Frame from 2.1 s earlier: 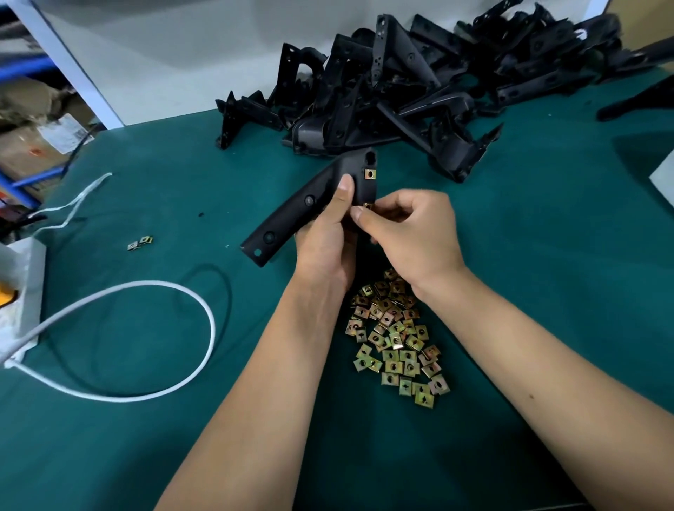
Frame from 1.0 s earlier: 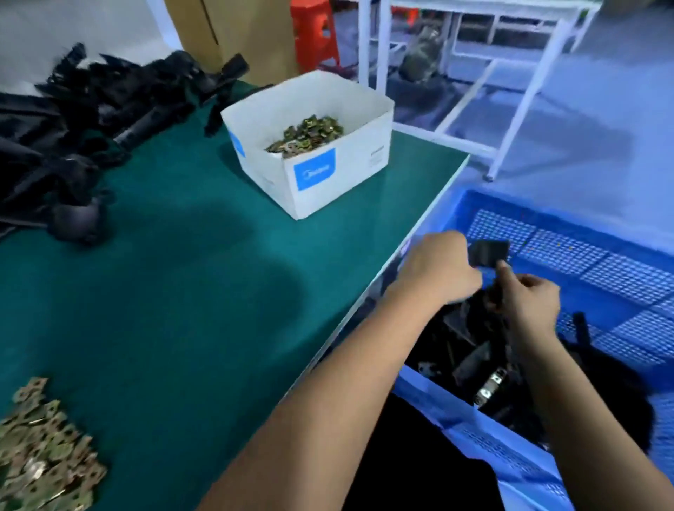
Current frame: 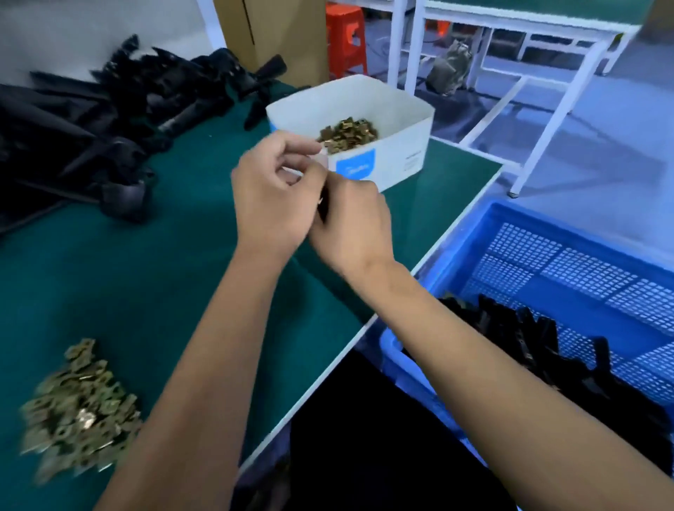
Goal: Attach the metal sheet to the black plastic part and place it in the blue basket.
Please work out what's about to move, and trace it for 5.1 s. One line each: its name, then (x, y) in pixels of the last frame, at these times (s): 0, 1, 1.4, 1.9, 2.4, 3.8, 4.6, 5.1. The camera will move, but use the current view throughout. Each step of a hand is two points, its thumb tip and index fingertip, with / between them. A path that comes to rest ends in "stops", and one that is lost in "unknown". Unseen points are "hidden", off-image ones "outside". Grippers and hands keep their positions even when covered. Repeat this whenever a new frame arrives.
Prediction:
black plastic bracket: hidden (113, 197) (31, 265) outside outside outside stops
brass metal clip: hidden hidden hidden hidden (59, 330) (12, 295) (30, 303) (36, 306)
left hand: (317, 166)/(320, 156) outside outside outside outside (16, 306)/(7, 289) (56, 309)/(21, 308) (58, 313)/(33, 311)
right hand: (312, 197)/(314, 197) (31, 251)/(26, 224) outside outside (31, 327)/(39, 325) (70, 281)/(39, 278) (26, 301)/(44, 312) (37, 302)/(49, 313)

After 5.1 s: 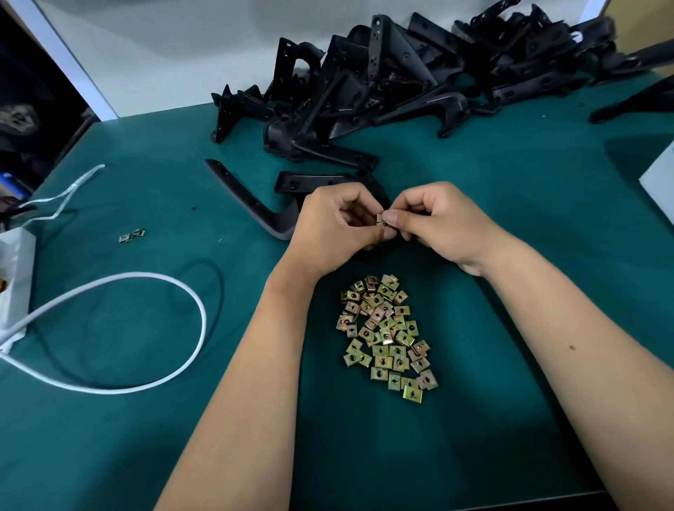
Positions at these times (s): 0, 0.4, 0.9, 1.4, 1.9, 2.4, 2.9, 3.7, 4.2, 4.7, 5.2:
black plastic bracket: (269, 219) (269, 219) (269, 219) (269, 219) (268, 199) (266, 179) (146, 175) (284, 165) (286, 165) (288, 166) (290, 170)
black plastic bracket: (321, 181) (321, 181) (321, 181) (321, 181) (321, 181) (327, 212) (284, 218) stops
brass metal clip: (380, 219) (380, 205) (375, 219) (409, 195) (380, 205) (380, 196) (344, 192) (355, 194) (359, 194) (355, 199) (348, 205)
left hand: (389, 233)/(373, 221) (382, 220)/(381, 206) (371, 236)/(361, 205) (393, 215)/(382, 220) (282, 220)/(227, 185) (272, 194)/(273, 195) (170, 170)/(181, 194) (300, 155)/(301, 173) stops
right hand: (383, 216)/(387, 230) (384, 200)/(386, 218) (381, 219)/(371, 213) (413, 189)/(411, 195) (388, 208)/(379, 199) (391, 195)/(383, 205) (358, 197)/(350, 203) (367, 194)/(359, 198) (371, 195)/(362, 199) (365, 199)/(359, 205) (357, 205)/(353, 211)

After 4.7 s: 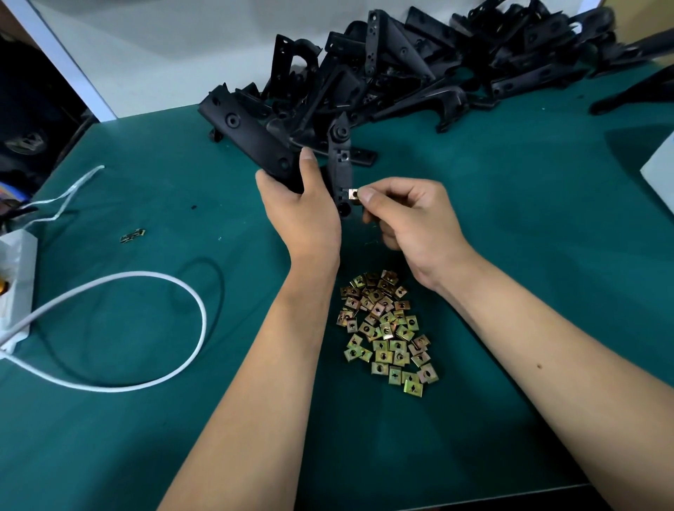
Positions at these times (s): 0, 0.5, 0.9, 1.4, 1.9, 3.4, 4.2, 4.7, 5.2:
black plastic bracket: (286, 162) (288, 166) (274, 156) (303, 175) (308, 175) (330, 175) (328, 175) (327, 169) (548, 107)
brass metal clip: (354, 195) (347, 201) (328, 200) (353, 200) (350, 198) (365, 211) (362, 213) (367, 214) hidden
brass metal clip: (398, 234) (398, 234) (398, 234) (389, 227) (372, 202) (384, 182) (375, 183) (378, 183) hidden
left hand: (301, 152)/(299, 167) (301, 155)/(300, 167) (288, 153)/(284, 162) (339, 157)/(325, 164) (340, 161)/(333, 176) (362, 167)/(354, 176) (359, 171)/(347, 178) (365, 169)/(339, 165) (566, 123)/(524, 90)
right hand: (363, 194)/(358, 200) (356, 200)/(352, 207) (396, 176)/(387, 194) (385, 222)/(395, 227) (373, 208)/(368, 201) (386, 190)/(393, 180) (380, 190)/(376, 195) (383, 187)/(378, 198) (596, 127)/(610, 172)

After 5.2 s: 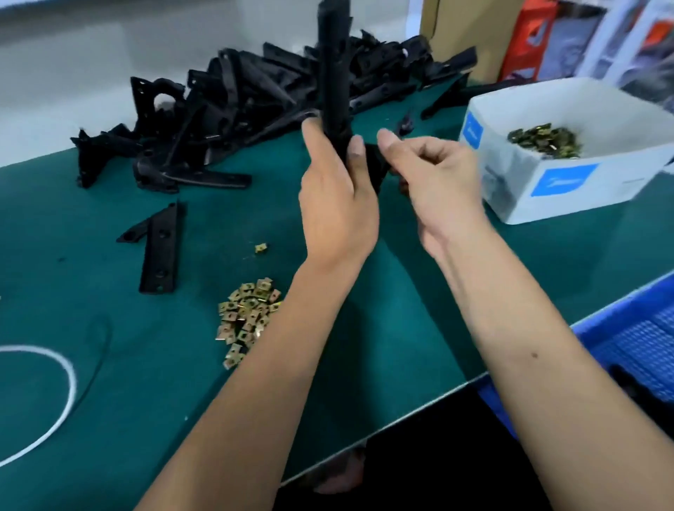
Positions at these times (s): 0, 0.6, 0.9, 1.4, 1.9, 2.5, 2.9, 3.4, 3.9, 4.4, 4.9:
black plastic bracket: (339, 124) outside outside hidden hidden hidden hidden hidden hidden hidden hidden
black plastic bracket: (160, 242) (160, 242) (160, 242) (160, 242) (160, 242) (136, 248) (201, 213) (211, 221) (212, 224) (214, 218) (214, 215)
brass metal clip: (261, 248) (261, 248) (261, 248) (261, 248) (261, 248) (235, 234) (250, 213) (269, 207) (258, 213) (247, 220) (243, 215)
left hand: (351, 135)/(320, 113) outside outside/(633, 374) outside (225, 183)/(228, 191) (159, 228)/(154, 200) (181, 223)/(195, 184) (195, 219)/(200, 194) (251, 230)/(213, 187) (259, 232)/(218, 188) (260, 228)/(214, 182)
right hand: (377, 135)/(392, 168) outside outside outside (273, 239)/(290, 234) (234, 223)/(239, 232) (251, 223)/(245, 215) (268, 216)/(262, 214) (253, 202)/(262, 219) (250, 213)/(254, 228) (247, 206)/(253, 223)

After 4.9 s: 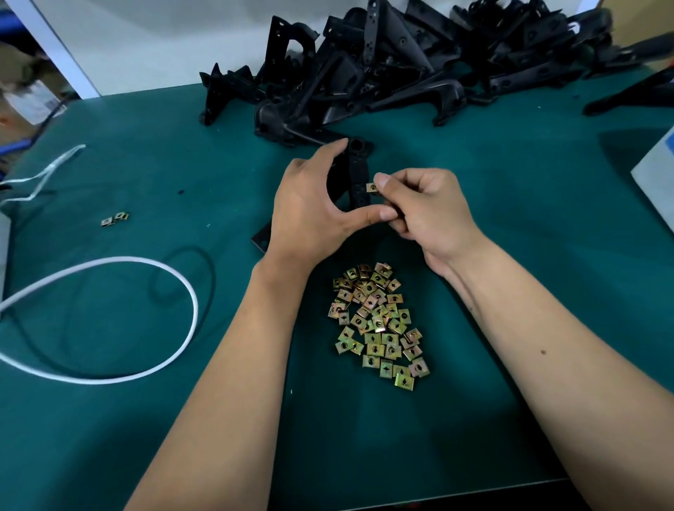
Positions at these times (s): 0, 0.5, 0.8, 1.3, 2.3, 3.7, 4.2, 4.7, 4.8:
black plastic bracket: (349, 181) (347, 179) (350, 181) (352, 179) (312, 183) (259, 237) (259, 237) (327, 196) (333, 193)
brass metal clip: (372, 188) (370, 188) (368, 191) (364, 196) (326, 192) hidden (330, 193) (345, 221) (350, 219)
brass metal clip: hidden hidden hidden hidden (359, 248) (373, 212) (410, 173) (385, 180) (381, 183)
left hand: (395, 207)/(345, 145) (395, 206)/(343, 144) (401, 207)/(348, 146) (409, 217)/(350, 154) (362, 197)/(310, 151) (380, 218)/(363, 214) (385, 213)/(360, 194) (351, 192)/(329, 161) (356, 191)/(342, 164)
right hand: (379, 179)/(383, 200) (376, 180)/(380, 201) (373, 183)/(380, 204) (366, 183)/(377, 209) (357, 243)/(360, 241) (376, 205)/(379, 193) (418, 173)/(408, 167) (385, 194)/(383, 182) (383, 196)/(379, 184)

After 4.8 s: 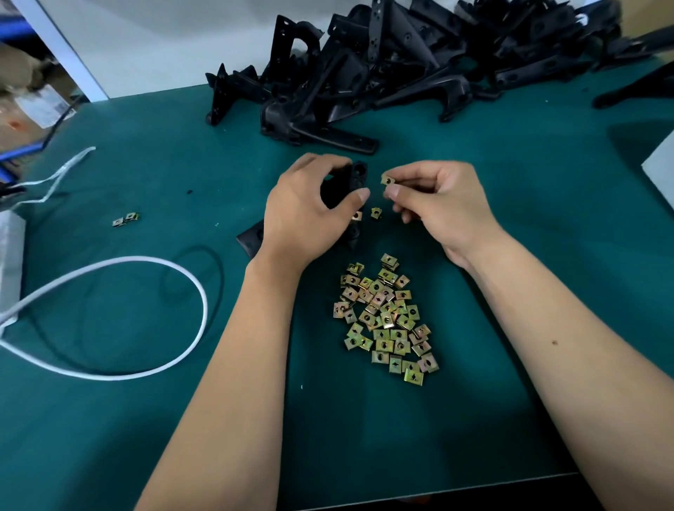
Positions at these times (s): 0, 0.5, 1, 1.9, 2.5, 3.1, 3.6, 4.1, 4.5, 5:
black plastic bracket: (340, 191) (349, 195) (345, 193) (351, 191) (362, 193) (363, 188) (482, 142) outside outside hidden
brass metal clip: (357, 216) (362, 218) (360, 213) (365, 215) (378, 214) (375, 215) hidden hidden hidden hidden
left hand: (363, 189)/(348, 162) (342, 190)/(353, 163) (355, 175)/(354, 159) (361, 178)/(364, 162) (373, 193)/(364, 155) (371, 200)/(364, 161) (476, 133)/(458, 107) outside outside outside
right hand: (390, 193)/(386, 181) (389, 181)/(379, 191) (380, 191)/(378, 181) (382, 190)/(387, 184) (383, 184)/(386, 182) (398, 182)/(383, 195) (451, 181)/(460, 169) outside outside outside

